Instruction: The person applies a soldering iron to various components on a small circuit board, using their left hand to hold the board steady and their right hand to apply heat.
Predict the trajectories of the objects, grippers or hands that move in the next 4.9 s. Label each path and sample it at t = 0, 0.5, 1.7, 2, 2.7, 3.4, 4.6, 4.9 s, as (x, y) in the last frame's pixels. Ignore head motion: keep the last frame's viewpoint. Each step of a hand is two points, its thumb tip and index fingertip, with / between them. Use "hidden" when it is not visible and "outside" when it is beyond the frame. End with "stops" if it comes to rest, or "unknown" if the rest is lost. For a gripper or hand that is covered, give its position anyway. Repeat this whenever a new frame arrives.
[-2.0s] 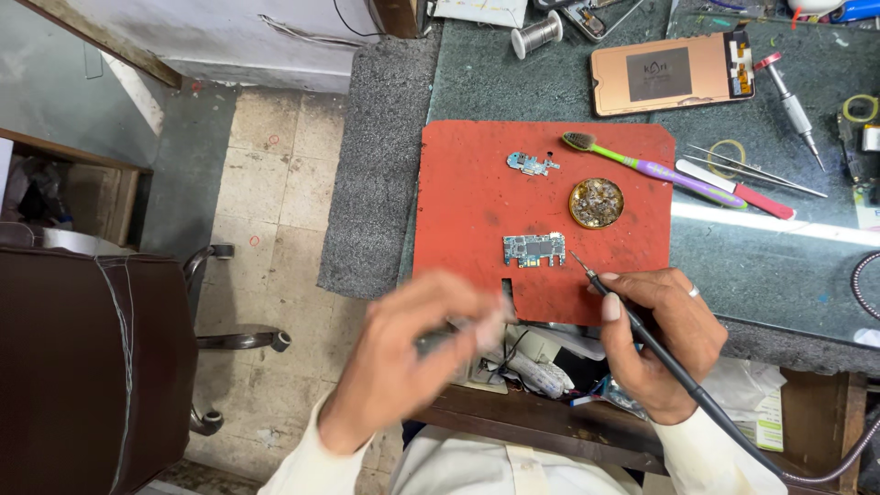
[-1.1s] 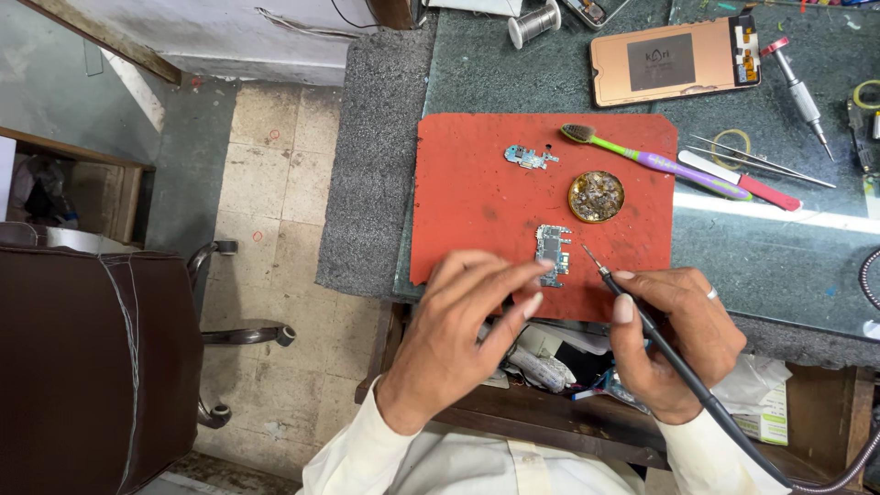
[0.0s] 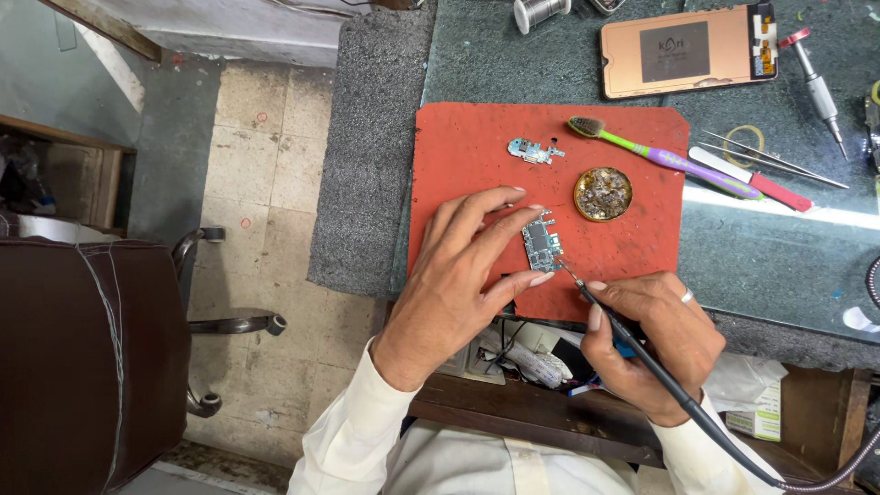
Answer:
right hand: (596, 303)/(603, 288) (592, 303)/(597, 285) (589, 302)/(595, 287) (588, 303)/(593, 287) (592, 305)/(596, 293) (594, 303)/(598, 291) (594, 307)/(597, 298) (618, 307)/(623, 296)

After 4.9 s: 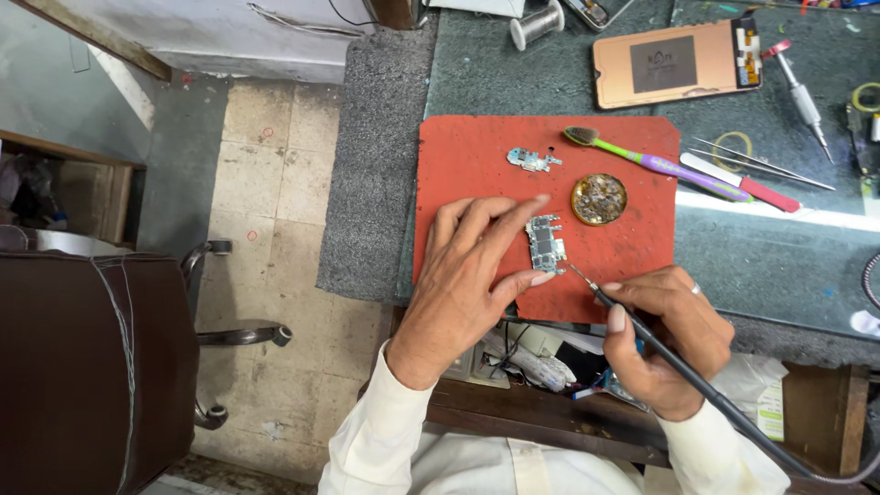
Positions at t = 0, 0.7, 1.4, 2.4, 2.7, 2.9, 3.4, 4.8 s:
small dark green circuit board: (545, 243) (529, 228) (525, 217) stops
black corded soldering iron: (646, 334) (697, 320) (659, 298) (611, 321) (605, 328) (604, 324) stops
left hand: (542, 283)/(541, 204) (524, 224)/(533, 192) (509, 206)/(526, 176) (521, 208)/(522, 173) stops
right hand: (617, 301)/(622, 290) (653, 273)/(657, 258) (608, 248)/(623, 236) (581, 282)/(583, 267) (571, 282)/(580, 271) (565, 279)/(577, 267) stops

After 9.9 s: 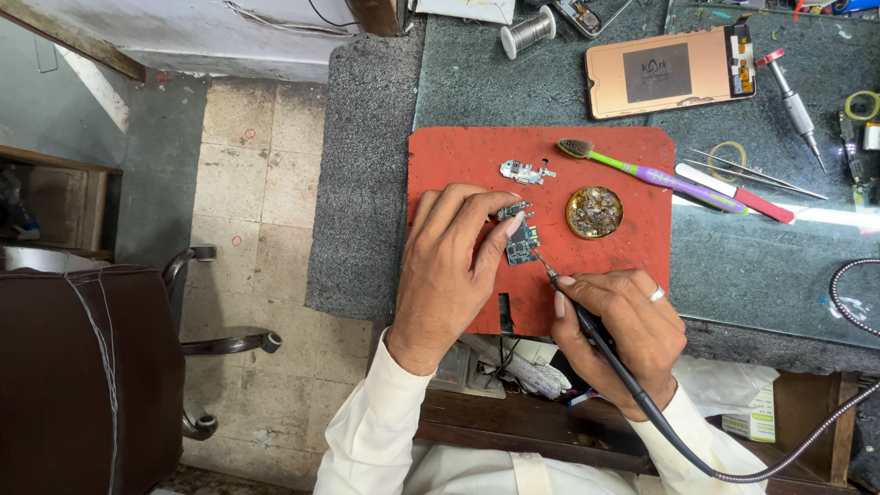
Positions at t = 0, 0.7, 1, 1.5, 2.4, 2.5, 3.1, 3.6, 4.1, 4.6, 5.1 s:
small dark green circuit board: (518, 234) (515, 238) (532, 279) (535, 284) (554, 260) (557, 258) (558, 249) stops
black corded soldering iron: (600, 342) (624, 338) (659, 338) (650, 337) (618, 350) (616, 349) (611, 344) stops
left hand: (517, 223)/(512, 201) (503, 213)/(503, 206) (523, 262)/(568, 241) (530, 310)/(510, 270) (536, 247)/(544, 225) (533, 245)/(536, 229) (532, 242)/(528, 228) (529, 243)/(526, 231) stops
right hand: (562, 294)/(568, 283) (596, 291)/(615, 278) (640, 304)/(682, 287) (628, 294)/(645, 273) (576, 301)/(591, 289) (575, 304)/(589, 289) (571, 298)/(579, 287) (566, 295)/(577, 285) stops

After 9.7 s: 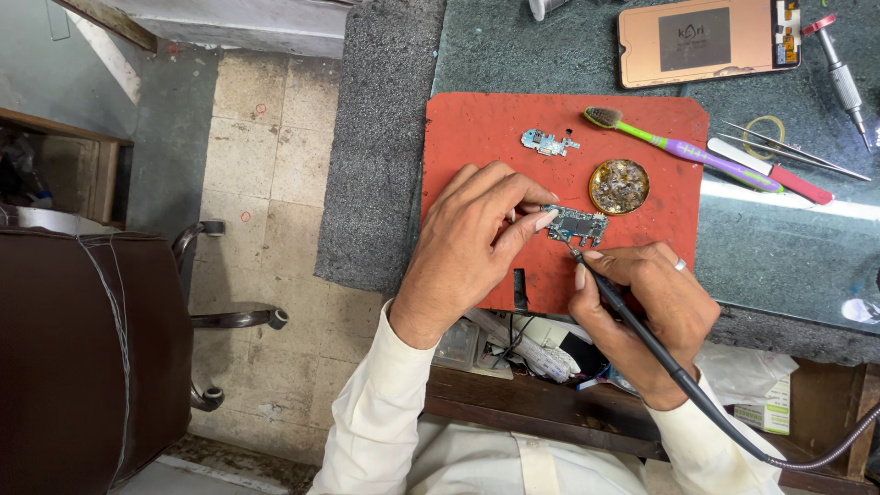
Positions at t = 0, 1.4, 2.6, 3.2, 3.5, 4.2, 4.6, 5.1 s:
small dark green circuit board: (575, 226) (564, 241) (536, 215) stops
black corded soldering iron: (628, 318) (684, 294) (637, 314) (628, 311) stops
left hand: (548, 215)/(542, 203) (576, 251)/(581, 205) (538, 211)/(534, 189) (532, 207)/(537, 194) stops
right hand: (583, 271)/(600, 266) (641, 234)/(657, 240) (600, 277)/(613, 256) (587, 271)/(604, 258) (583, 268)/(597, 259) (582, 266)/(597, 251) stops

